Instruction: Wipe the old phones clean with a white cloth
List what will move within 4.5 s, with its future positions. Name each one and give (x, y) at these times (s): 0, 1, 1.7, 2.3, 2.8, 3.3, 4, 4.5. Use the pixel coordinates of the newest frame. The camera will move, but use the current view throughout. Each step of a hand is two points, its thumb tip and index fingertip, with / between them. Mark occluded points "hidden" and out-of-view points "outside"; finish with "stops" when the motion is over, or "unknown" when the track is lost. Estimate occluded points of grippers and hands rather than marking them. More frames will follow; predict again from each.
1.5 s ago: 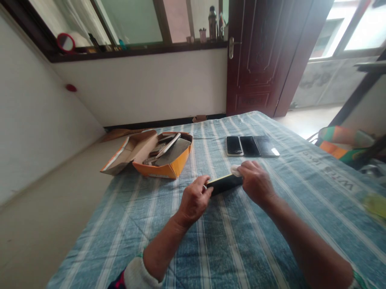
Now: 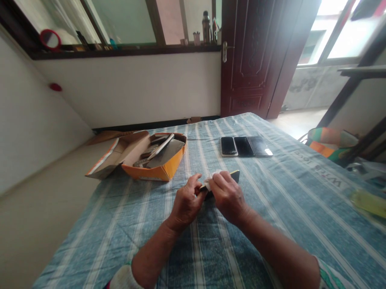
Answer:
yellow-backed smartphone: (220, 183) (214, 187) (215, 186) (217, 184) (219, 183) (211, 186) (215, 183) (212, 182)
white cloth: (209, 184) (217, 174) (216, 173) (239, 175) (234, 167) (213, 171) (226, 166) (215, 167)
left hand: (205, 189)/(203, 176) (203, 189)/(203, 177) (203, 189)/(203, 177) (202, 189)/(203, 179) (204, 189)/(206, 180) (206, 184)/(207, 176) (207, 183)/(209, 184) (206, 182)/(209, 181)
right hand: (212, 184)/(210, 192) (218, 177)/(216, 184) (222, 176)/(218, 185) (235, 168)/(231, 170) (235, 168)/(232, 166) (220, 171)/(211, 173) (232, 163)/(226, 160) (225, 173)/(211, 166)

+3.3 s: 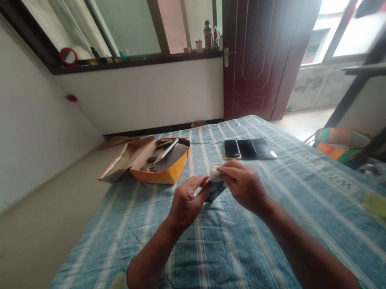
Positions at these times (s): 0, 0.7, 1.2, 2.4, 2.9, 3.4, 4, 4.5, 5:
white cloth: (215, 173) (229, 168) (218, 170) (210, 172) (225, 168) (224, 175) (209, 173) (221, 168) (216, 169)
left hand: (209, 187)/(210, 179) (210, 186)/(212, 186) (210, 184)/(212, 183) (210, 182)/(211, 180) (211, 182)/(211, 178) (210, 183)/(210, 180) stops
right hand: (223, 174)/(214, 175) (234, 166)/(229, 163) (227, 175)/(213, 169) (213, 187)/(203, 179) (233, 169)/(219, 167) (226, 173)/(220, 179) (214, 186)/(202, 178) (234, 170)/(219, 165) (220, 180)/(208, 173)

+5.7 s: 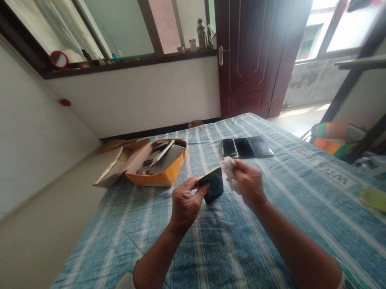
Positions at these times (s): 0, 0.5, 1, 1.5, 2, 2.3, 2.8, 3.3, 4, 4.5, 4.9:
yellow-backed smartphone: (212, 185) (211, 181) (222, 179) (224, 181) (222, 179) (219, 180) (218, 173) (214, 176) (214, 174) (216, 173) (217, 172)
white cloth: (229, 170) (222, 172) (209, 172) (207, 179) (205, 176) (216, 171) (205, 171) (225, 161) (228, 159) (228, 159) (206, 169)
left hand: (207, 185)/(208, 183) (208, 181)/(207, 178) (210, 179)/(212, 177) (211, 185)/(212, 185) (207, 182)/(206, 188) (207, 181)/(208, 182) (204, 177)/(205, 178) stops
right hand: (231, 169)/(224, 163) (220, 172)/(215, 169) (216, 173)/(211, 179) (214, 180)/(209, 184) (207, 182)/(206, 185) (216, 174)/(215, 178) (205, 175)/(204, 178) (223, 167)/(217, 168) (224, 165)/(218, 167) (233, 159)/(226, 160) (205, 176)/(202, 176)

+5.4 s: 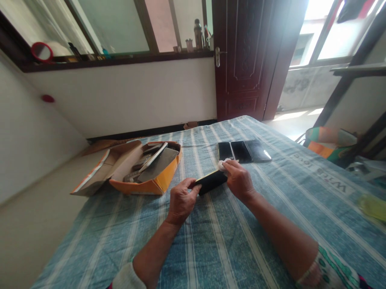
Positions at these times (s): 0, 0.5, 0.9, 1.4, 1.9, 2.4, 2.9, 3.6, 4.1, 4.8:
yellow-backed smartphone: (212, 181) (212, 180) (211, 180) (209, 178) (205, 185) (207, 179) (203, 186) (205, 180) stops
white cloth: (223, 165) (230, 169) (232, 174) (218, 163) (202, 170) (217, 157) (203, 172) (217, 162) (208, 167) (217, 175)
right hand: (228, 169)/(219, 168) (231, 167)/(225, 165) (226, 169)/(224, 169) (225, 162)/(219, 168) (213, 171)/(202, 169) (232, 157)/(218, 153) (206, 178)/(196, 178) (224, 165)/(211, 160) (213, 172)/(205, 166) (217, 171)/(212, 176)

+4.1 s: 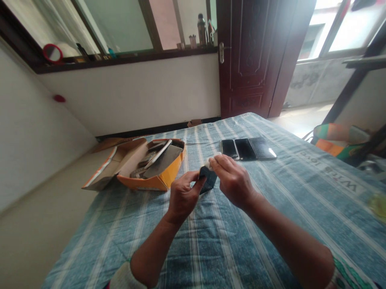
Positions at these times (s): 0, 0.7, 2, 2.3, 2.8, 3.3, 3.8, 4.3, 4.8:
yellow-backed smartphone: (207, 178) (207, 176) (224, 188) (226, 188) (226, 188) (222, 191) stops
white cloth: (211, 163) (220, 171) (232, 166) (237, 165) (257, 156) (235, 182) (224, 185) (225, 184) (230, 180)
left hand: (204, 177)/(205, 176) (202, 177)/(203, 175) (222, 193)/(224, 195) (231, 195)/(226, 195) (218, 199)/(216, 185) (210, 206)/(211, 182) (205, 210)/(209, 183) (206, 207)/(209, 182) (207, 207)/(208, 179)
right hand: (216, 169)/(208, 163) (221, 168)/(215, 172) (234, 165)/(228, 161) (239, 163)/(233, 159) (258, 151)/(254, 146) (238, 191)/(229, 185) (226, 198)/(215, 192) (226, 196)/(218, 190) (229, 189)/(223, 184)

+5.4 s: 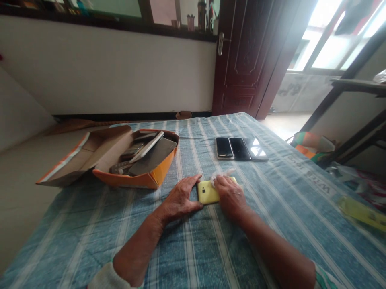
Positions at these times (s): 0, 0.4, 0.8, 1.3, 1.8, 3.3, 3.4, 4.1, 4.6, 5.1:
yellow-backed smartphone: (216, 191) (217, 191) (218, 189) (217, 190) (219, 189) (217, 188) (217, 188) (223, 191) (226, 192) (224, 190)
white cloth: (220, 177) (232, 181) (223, 189) (235, 189) (214, 182) (223, 190) (224, 189) (233, 180) (237, 175) (239, 172)
left hand: (200, 205)/(203, 177) (200, 205)/(205, 179) (201, 204)/(204, 180) (201, 205)/(205, 182) (201, 202)/(204, 182) (201, 204)/(204, 185) (203, 205)/(205, 186) (226, 216)/(221, 196) (213, 198)/(219, 179) (215, 198)/(218, 173)
right hand: (218, 186)/(212, 184) (234, 189)/(226, 182) (221, 203)/(214, 192) (236, 203)/(228, 191) (212, 192)/(207, 184) (220, 204)/(215, 193) (220, 204)/(214, 193) (234, 189)/(224, 180) (240, 171)/(232, 165) (244, 170)/(235, 164)

